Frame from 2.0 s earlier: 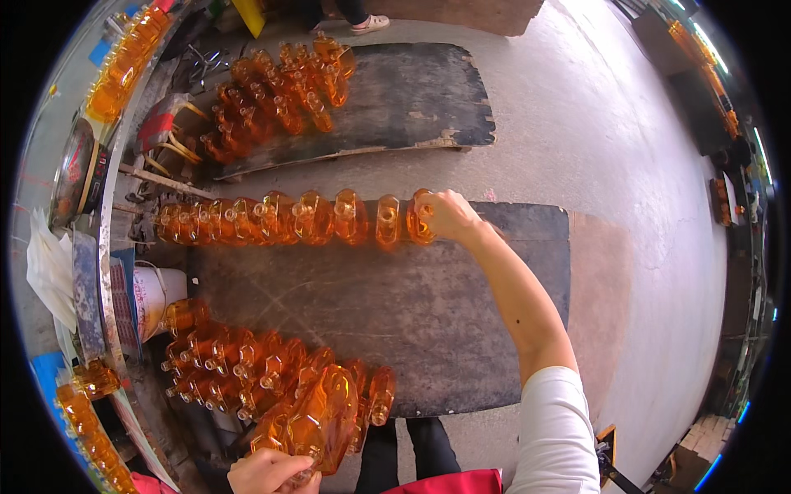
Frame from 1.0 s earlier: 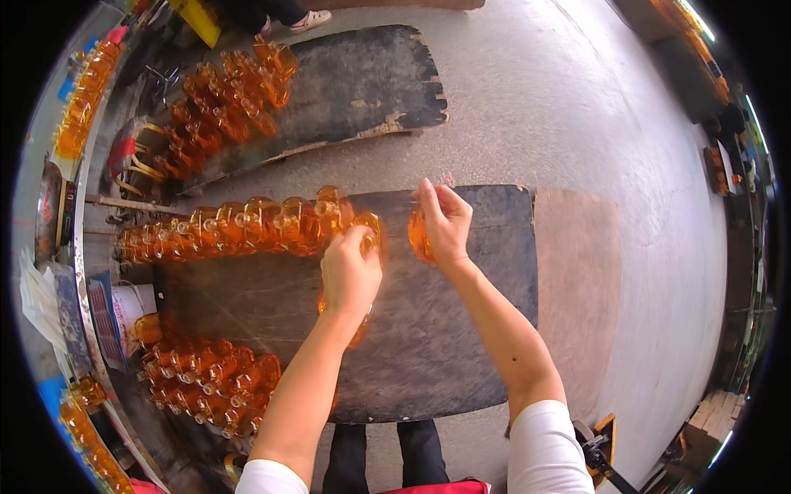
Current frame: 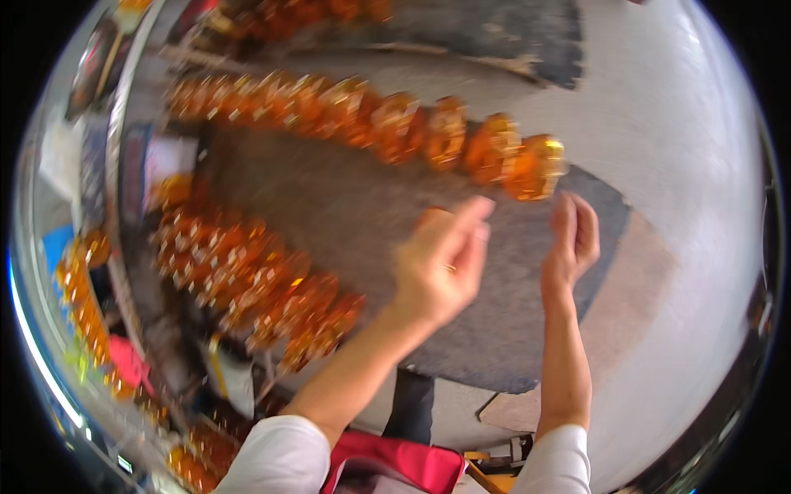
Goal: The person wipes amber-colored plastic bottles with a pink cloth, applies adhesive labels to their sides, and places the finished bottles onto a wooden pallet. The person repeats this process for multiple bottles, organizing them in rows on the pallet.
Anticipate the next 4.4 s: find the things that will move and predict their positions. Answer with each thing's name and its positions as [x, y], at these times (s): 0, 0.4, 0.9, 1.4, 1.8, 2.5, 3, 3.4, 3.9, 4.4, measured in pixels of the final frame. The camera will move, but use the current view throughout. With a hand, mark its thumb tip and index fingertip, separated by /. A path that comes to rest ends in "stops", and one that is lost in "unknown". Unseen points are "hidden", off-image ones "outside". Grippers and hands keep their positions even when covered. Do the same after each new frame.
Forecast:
amber plastic bottle: [433, 225] [298, 290] [378, 275] [545, 225] [536, 196] [539, 175] stops
amber plastic bottle: hidden [322, 343] [419, 332] [573, 244] [565, 190] [578, 197] [572, 192] stops
amber plastic bottle: hidden hidden hidden hidden hidden hidden [292, 334] [297, 352] [392, 339] [604, 241]
amber plastic bottle: hidden hidden hidden hidden hidden hidden [299, 297] [297, 298] [483, 344] [634, 274]
left hand: [463, 218]/[466, 189] [245, 291]/[233, 262] [405, 311]/[412, 303] [597, 210]/[607, 196] [593, 175]/[598, 163] [591, 158]/[598, 152] [290, 360]/[287, 353] [293, 375]/[291, 363] [390, 378]/[392, 369] [615, 269]/[621, 252]
right hand: [532, 193]/[532, 188] [321, 369]/[322, 341] [427, 373]/[430, 357] [596, 269]/[596, 255] [595, 208]/[590, 193] [598, 221]/[607, 193] [349, 379]/[340, 358] [293, 332]/[294, 324] [484, 370]/[483, 366] [638, 291]/[641, 281]

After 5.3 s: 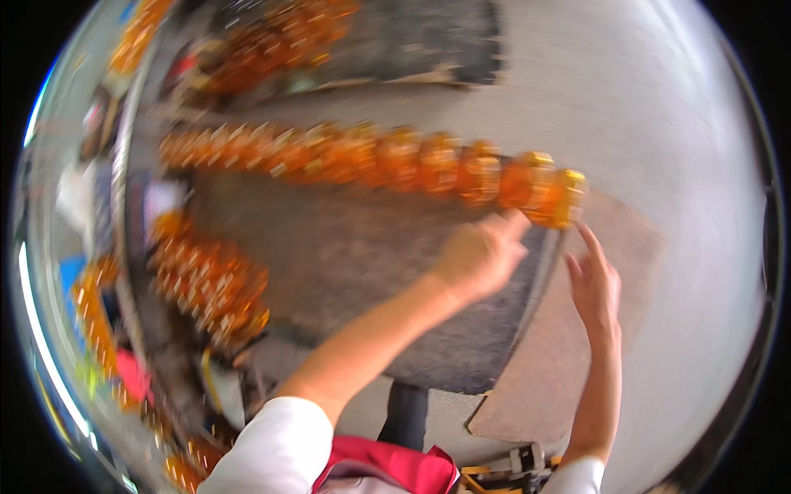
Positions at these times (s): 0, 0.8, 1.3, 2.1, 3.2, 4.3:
amber plastic bottle: hidden [239, 285] [239, 285] [360, 348] [545, 262] [549, 267]
amber plastic bottle: hidden [211, 296] [211, 296] [276, 337] [510, 247] [514, 254]
amber plastic bottle: hidden [250, 318] [263, 344] [413, 387] hidden [470, 244]
amber plastic bottle: hidden [239, 305] [235, 321] [229, 353] [418, 282] [439, 234]
left hand: [515, 251]/[515, 226] [215, 308]/[211, 303] [202, 317]/[187, 300] [263, 356]/[261, 344] [515, 280]/[522, 254] [416, 210]/[433, 207]
right hand: [567, 264]/[575, 230] [217, 343]/[217, 337] [226, 305]/[229, 293] [362, 378]/[359, 366] [548, 292]/[558, 267] [452, 235]/[460, 235]

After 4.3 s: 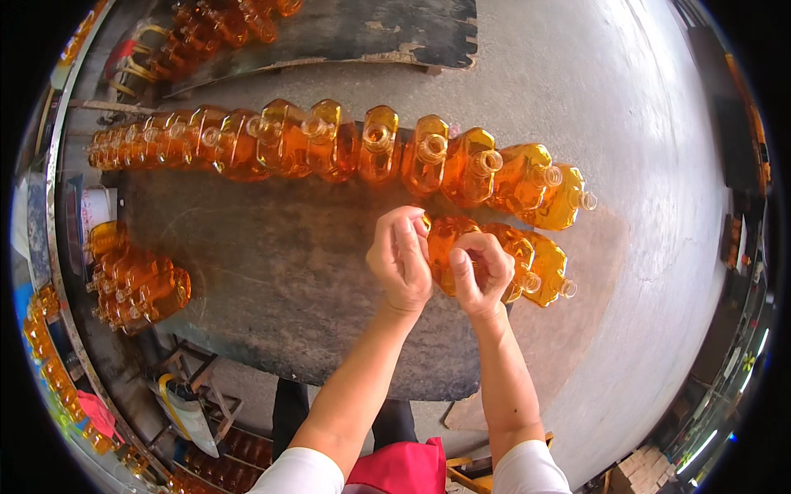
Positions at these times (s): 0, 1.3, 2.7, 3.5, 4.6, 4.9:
amber plastic bottle: hidden [137, 288] [463, 369] [522, 336] stops
amber plastic bottle: hidden [137, 310] [372, 354] [482, 328] stops
amber plastic bottle: hidden [156, 288] [501, 410] [547, 366] [436, 314] [443, 317]
amber plastic bottle: hidden hidden [287, 369] [410, 362] [394, 305] [398, 303]
left hand: [403, 219]/[421, 213] [123, 312]/[117, 308] [365, 385]/[358, 372] [496, 363]/[493, 338] [397, 328]/[404, 320] [405, 325]/[415, 317]
right hand: [447, 248]/[455, 247] [135, 304]/[133, 301] [458, 402]/[461, 391] [518, 367]/[542, 338] [408, 354]/[422, 354] [407, 355]/[423, 351]

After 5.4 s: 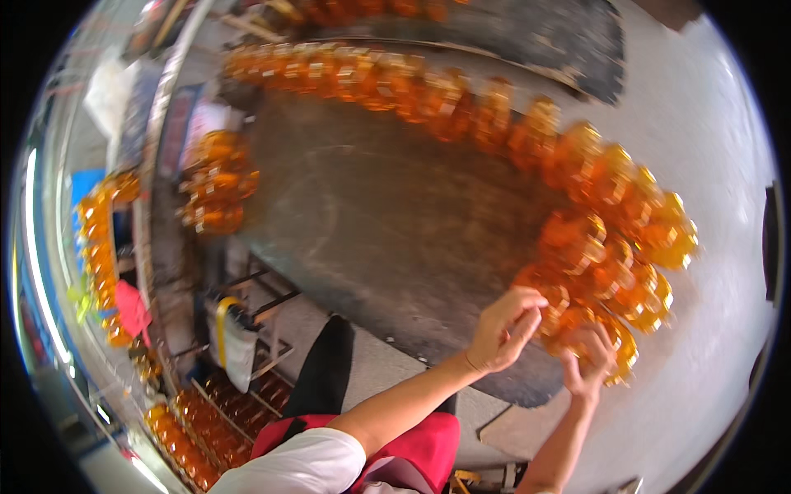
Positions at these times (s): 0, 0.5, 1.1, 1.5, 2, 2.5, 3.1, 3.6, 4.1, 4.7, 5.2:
amber plastic bottle: hidden hidden [192, 191] [198, 194] [288, 294] [508, 417] [581, 393] stops
amber plastic bottle: hidden hidden [182, 214] [192, 211] [228, 256] [449, 396] [560, 382] stops
amber plastic bottle: hidden hidden [214, 205] [225, 199] [327, 328] [521, 458] [584, 428] [573, 445] [531, 386] [541, 365] hidden
amber plastic bottle: hidden hidden [199, 232] [183, 262] [208, 280] [374, 381] [493, 379] [493, 390] [505, 357] [513, 345] hidden
left hand: [528, 313]/[536, 302] [203, 243]/[200, 240] [194, 226]/[187, 220] [194, 224]/[190, 212] [230, 276]/[226, 266] [433, 412]/[433, 400] [549, 403]/[554, 393] [543, 416]/[550, 397] [500, 379]/[507, 377] [531, 371]/[533, 370] [412, 408]/[419, 405]
right hand: [557, 350]/[567, 342] [244, 263]/[246, 256] [197, 193]/[196, 180] [201, 204]/[202, 197] [289, 323]/[290, 310] [495, 442]/[502, 436] [570, 414]/[579, 408] [554, 439]/[566, 432] [495, 416]/[504, 422] [516, 391]/[519, 389] [506, 418]/[511, 414]

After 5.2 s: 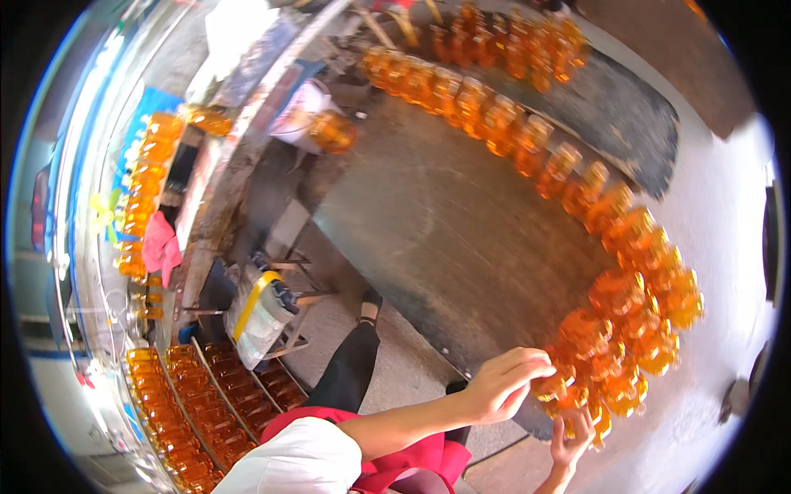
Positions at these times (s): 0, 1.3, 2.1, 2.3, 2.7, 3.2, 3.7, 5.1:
amber plastic bottle: [331, 132] [283, 141] [426, 205] [421, 237] [406, 329] [468, 489] [522, 484] [502, 409]
amber plastic bottle: [208, 120] [208, 120] [349, 138] [351, 139] [330, 221] [492, 449] [562, 454] [570, 454]
amber plastic bottle: hidden [163, 122] [182, 147] [187, 142] [161, 168] [368, 371] [512, 439] [544, 406]
amber plastic bottle: hidden hidden [204, 113] [208, 110] [191, 143] [439, 394] [543, 445] [554, 442]
left hand: [529, 377]/[546, 368] [155, 99]/[156, 97] [197, 108]/[195, 109] [197, 108]/[195, 109] [176, 155]/[176, 144] [413, 401]/[418, 387] [525, 461]/[528, 450] [522, 415]/[520, 418]
right hand: [557, 419]/[561, 417] [185, 124]/[186, 121] [335, 129]/[346, 120] [340, 136]/[347, 130] [322, 239]/[329, 232] [476, 467]/[484, 462] [542, 474]/[548, 470] [522, 432]/[522, 436]

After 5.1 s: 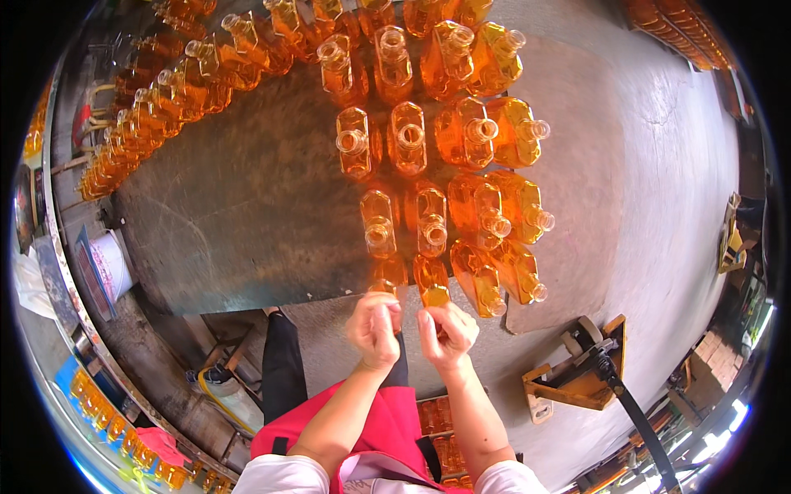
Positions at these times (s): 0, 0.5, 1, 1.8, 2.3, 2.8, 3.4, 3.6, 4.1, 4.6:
amber plastic bottle: [386, 274] [383, 277] [305, 333] hidden hidden hidden hidden hidden hidden hidden
amber plastic bottle: hidden hidden hidden [79, 384] [79, 384] [79, 384] [77, 385] [69, 372] [65, 378] [204, 351]
amber plastic bottle: hidden hidden hidden hidden hidden [87, 391] [87, 391] [85, 391] [64, 372] [157, 277]
amber plastic bottle: hidden hidden hidden [91, 402] [91, 402] [91, 402] [91, 402] [90, 401] [84, 403] [105, 298]
amber plastic bottle: hidden hidden hidden [106, 413] [106, 413] [106, 413] [110, 420] [114, 418] [115, 394] [120, 346]
left hand: [381, 304]/[392, 305] [411, 300]/[413, 302] [260, 350]/[265, 344] [163, 396]/[167, 394] [162, 411]/[166, 408] [107, 438]/[107, 439] [85, 411]/[87, 411] [87, 404]/[87, 404] [84, 412]/[81, 409] [98, 316]/[93, 305]
right hand: [419, 310]/[423, 315] [424, 308]/[427, 299] [323, 388]/[326, 388] [92, 356]/[91, 349] [101, 380]/[99, 375] [70, 407]/[69, 407] [80, 399]/[79, 392] [81, 398]/[81, 393] [67, 394]/[63, 386] [149, 309]/[144, 297]

